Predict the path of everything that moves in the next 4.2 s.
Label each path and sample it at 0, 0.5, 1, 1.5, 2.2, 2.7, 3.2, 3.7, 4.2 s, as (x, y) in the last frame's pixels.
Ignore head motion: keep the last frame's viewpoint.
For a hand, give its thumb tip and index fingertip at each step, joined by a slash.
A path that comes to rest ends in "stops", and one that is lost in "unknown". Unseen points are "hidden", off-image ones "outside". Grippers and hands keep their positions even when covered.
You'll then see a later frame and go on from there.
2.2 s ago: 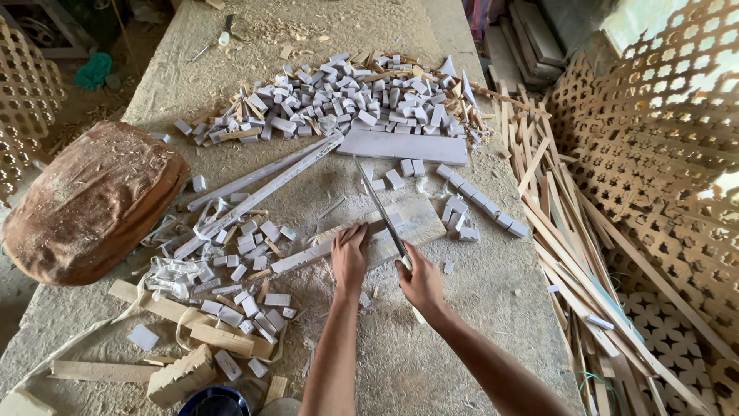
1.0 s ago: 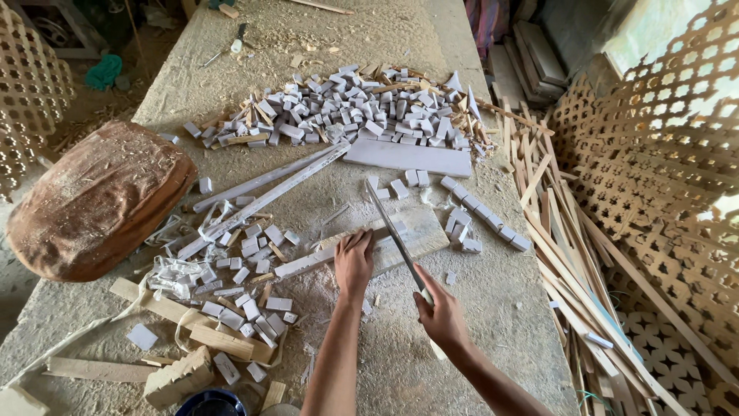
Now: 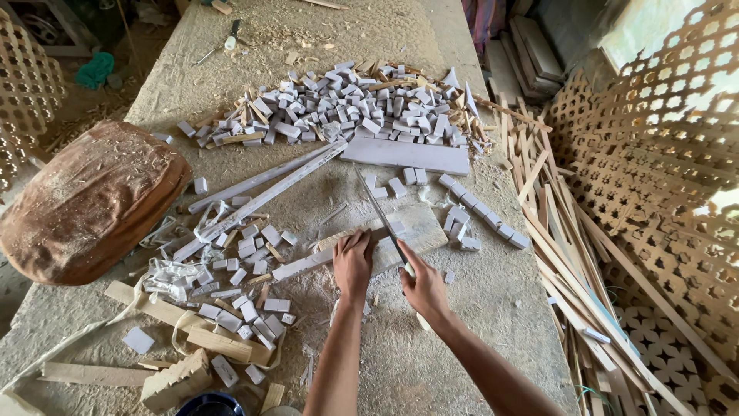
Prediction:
hand saw with pale handle: (396, 243) (404, 257) (416, 279) (414, 276) (400, 247) (399, 244) (406, 262) (408, 268) (410, 268)
left hand: (377, 241)/(371, 233) (376, 241)/(370, 233) (375, 242)/(369, 230) (376, 242)/(368, 230) (375, 241)/(371, 232) (376, 241)/(370, 232) (376, 240)/(370, 232) (375, 241)/(370, 233) (388, 253)/(372, 231)
right hand: (403, 271)/(398, 240) (409, 285)/(406, 255) (422, 313)/(426, 280) (419, 310)/(423, 276) (403, 273)/(400, 243) (403, 271)/(400, 240) (411, 292)/(408, 260) (413, 296)/(416, 270) (413, 296)/(415, 270)

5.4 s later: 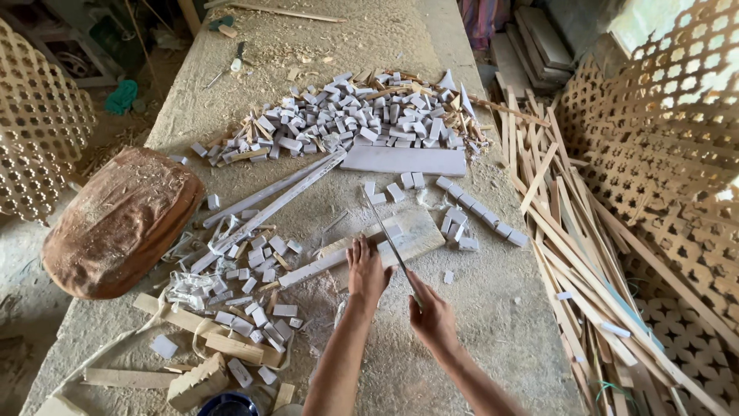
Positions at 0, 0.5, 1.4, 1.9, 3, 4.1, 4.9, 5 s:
hand saw with pale handle: (405, 270) (402, 269) (396, 252) (399, 261) (409, 279) (397, 259) (410, 282) (414, 287)
left hand: (394, 268)/(370, 235) (387, 273)/(372, 238) (385, 272)/(373, 242) (385, 274)/(372, 244) (383, 271)/(372, 244) (383, 270)/(370, 248) (385, 271)/(372, 251) (375, 269)/(375, 255)
right hand: (415, 298)/(407, 271) (413, 296)/(406, 269) (400, 274)/(393, 249) (402, 277)/(395, 252) (418, 311)/(414, 280) (401, 279)/(394, 252) (415, 313)/(409, 281) (420, 314)/(417, 285)

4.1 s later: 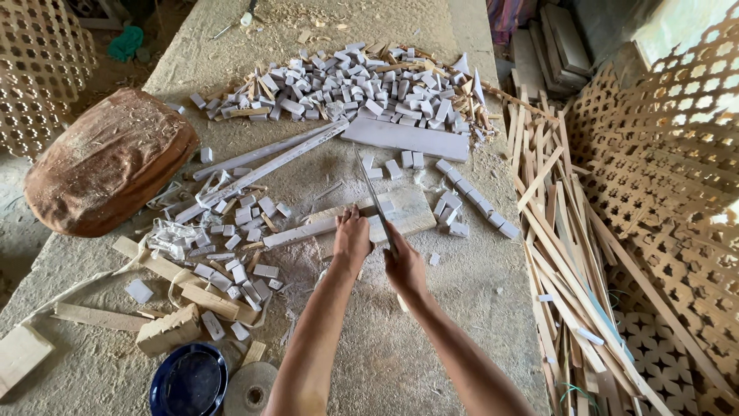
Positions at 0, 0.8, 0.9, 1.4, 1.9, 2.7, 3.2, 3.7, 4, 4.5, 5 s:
hand saw with pale handle: (386, 230) (396, 253) (399, 258) (398, 259) (390, 243) (389, 237) (397, 251) (402, 260) (397, 252) (391, 241) (390, 233)
right hand: (387, 250)/(384, 222) (397, 284)/(394, 252) (401, 286)/(402, 256) (401, 289)/(401, 259) (390, 268)/(387, 237) (391, 262)/(387, 232) (400, 285)/(398, 252) (409, 292)/(407, 259) (402, 285)/(399, 254) (395, 271)/(391, 241) (392, 256)/(388, 228)

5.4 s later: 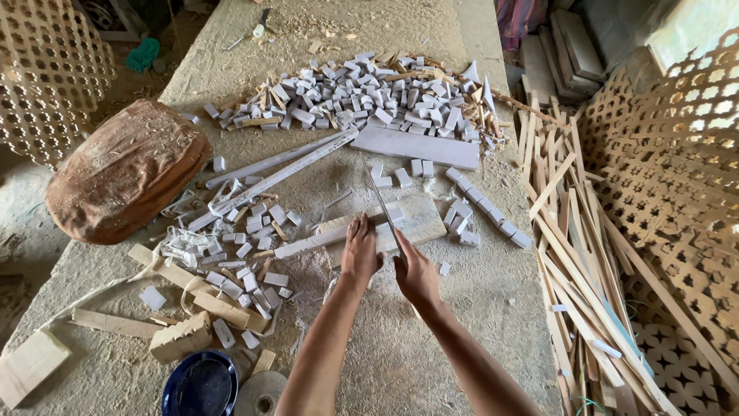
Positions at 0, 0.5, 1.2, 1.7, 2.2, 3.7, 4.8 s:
hand saw with pale handle: (397, 239) (402, 251) (411, 270) (405, 258) (399, 245) (409, 260) (406, 251)
left hand: (382, 255)/(372, 222) (383, 256)/(371, 222) (377, 254)/(370, 217) (371, 250)/(371, 217) (380, 253)/(369, 222) (366, 240)/(371, 223) (374, 245)/(371, 220)
right hand: (398, 257)/(393, 229) (404, 274)/(400, 245) (417, 302)/(416, 271) (413, 291)/(410, 262) (403, 272)/(400, 244) (417, 291)/(415, 259) (411, 281)/(408, 252)

